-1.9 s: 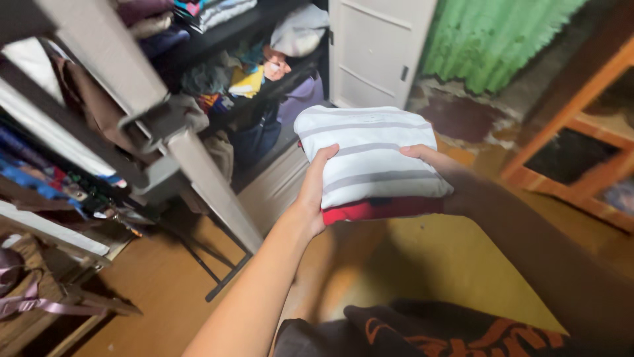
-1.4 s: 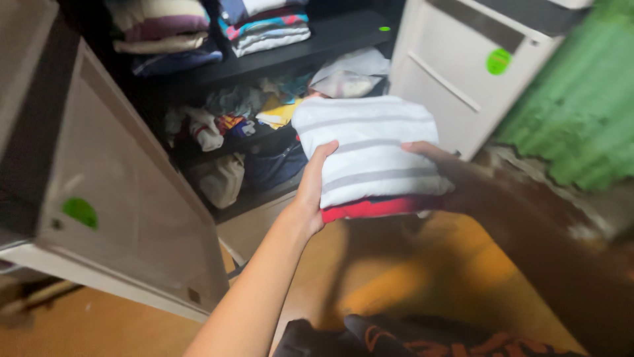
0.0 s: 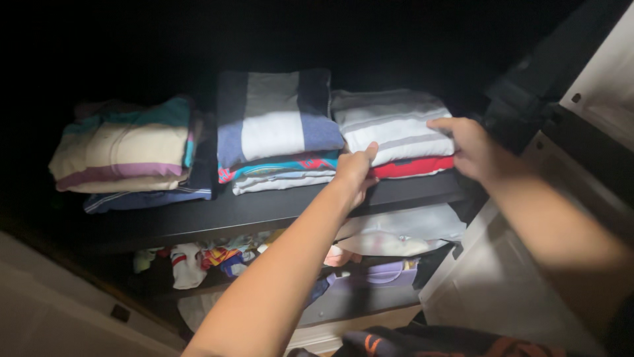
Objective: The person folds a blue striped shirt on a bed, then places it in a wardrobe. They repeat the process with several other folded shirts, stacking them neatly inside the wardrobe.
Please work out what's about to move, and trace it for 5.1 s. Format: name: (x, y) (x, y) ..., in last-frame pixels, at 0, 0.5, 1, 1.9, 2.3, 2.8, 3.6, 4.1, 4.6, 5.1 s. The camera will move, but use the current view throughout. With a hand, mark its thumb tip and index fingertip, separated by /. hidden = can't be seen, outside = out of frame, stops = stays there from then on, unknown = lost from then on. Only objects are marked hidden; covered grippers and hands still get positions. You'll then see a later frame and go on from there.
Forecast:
folded grey-striped and red shirts stack: (394, 134) (396, 133) (409, 162) stops
folded blue shirt with wide white stripe: (274, 117) (274, 117) (281, 115) (289, 97) (333, 88) (405, 109) (394, 115) (409, 115) (404, 115) (404, 115)
left hand: (375, 140)/(371, 151) (369, 156)/(356, 164) (226, 164)/(217, 166) (241, 101)/(244, 108) (297, 101)/(302, 104) (370, 129)/(362, 103) (375, 149)/(361, 128) (330, 153)/(329, 141) (230, 158)/(230, 134) (218, 168)/(221, 156)
right hand: (429, 120)/(420, 119) (434, 131)/(441, 106) (318, 127)/(322, 128) (319, 90)/(310, 98) (366, 90)/(354, 94) (429, 122)/(429, 107) (414, 127)/(416, 111) (362, 128)/(367, 113) (301, 144)/(298, 127) (306, 156)/(305, 143)

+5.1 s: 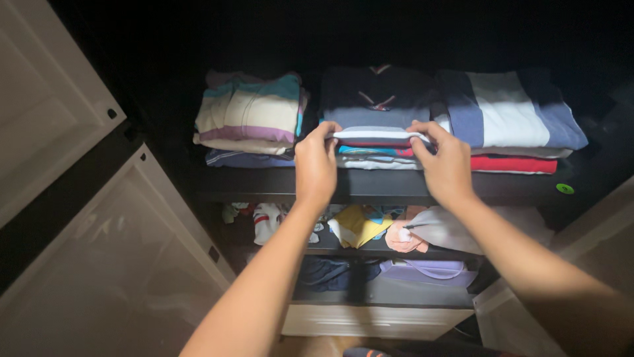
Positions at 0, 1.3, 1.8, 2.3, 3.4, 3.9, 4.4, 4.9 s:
light grey wardrobe door: (69, 193) (69, 193) (69, 193) (69, 193) outside outside outside (224, 317)
light grey wardrobe door: (589, 258) (589, 258) (589, 258) (589, 258) outside outside outside outside
left hand: (332, 139)/(335, 128) (240, 132)/(213, 103) (268, 169)/(264, 162) (332, 238)/(336, 233) outside outside outside (319, 356)/(297, 309)
right hand: (412, 138)/(412, 126) (270, 143)/(267, 107) (330, 166)/(326, 155) (412, 236)/(404, 226) outside outside outside (547, 319)/(533, 317)

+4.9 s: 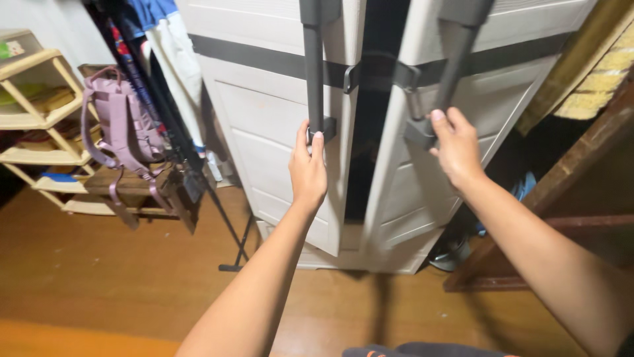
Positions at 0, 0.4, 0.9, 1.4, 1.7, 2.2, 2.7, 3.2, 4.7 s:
light grey wardrobe door: (277, 79) (286, 63) (283, 46) (282, 44) (283, 52) (285, 90) stops
light grey wardrobe door: (475, 79) (463, 57) (445, 40) (442, 41) (443, 43) (480, 102) stops
left hand: (318, 134)/(307, 118) (339, 103)/(334, 101) (346, 89)/(337, 88) (347, 90)/(338, 88) (352, 98)/(343, 92) (380, 158)/(379, 165) (392, 162)/(393, 164) (340, 124)/(372, 119) (335, 134)/(366, 130)
right hand: (435, 112)/(433, 122) (400, 88)/(397, 87) (390, 78)/(389, 80) (388, 78)/(390, 76) (393, 93)/(395, 90) (433, 150)/(426, 151) (461, 157)/(442, 156) (485, 119)/(431, 122) (469, 129)/(421, 132)

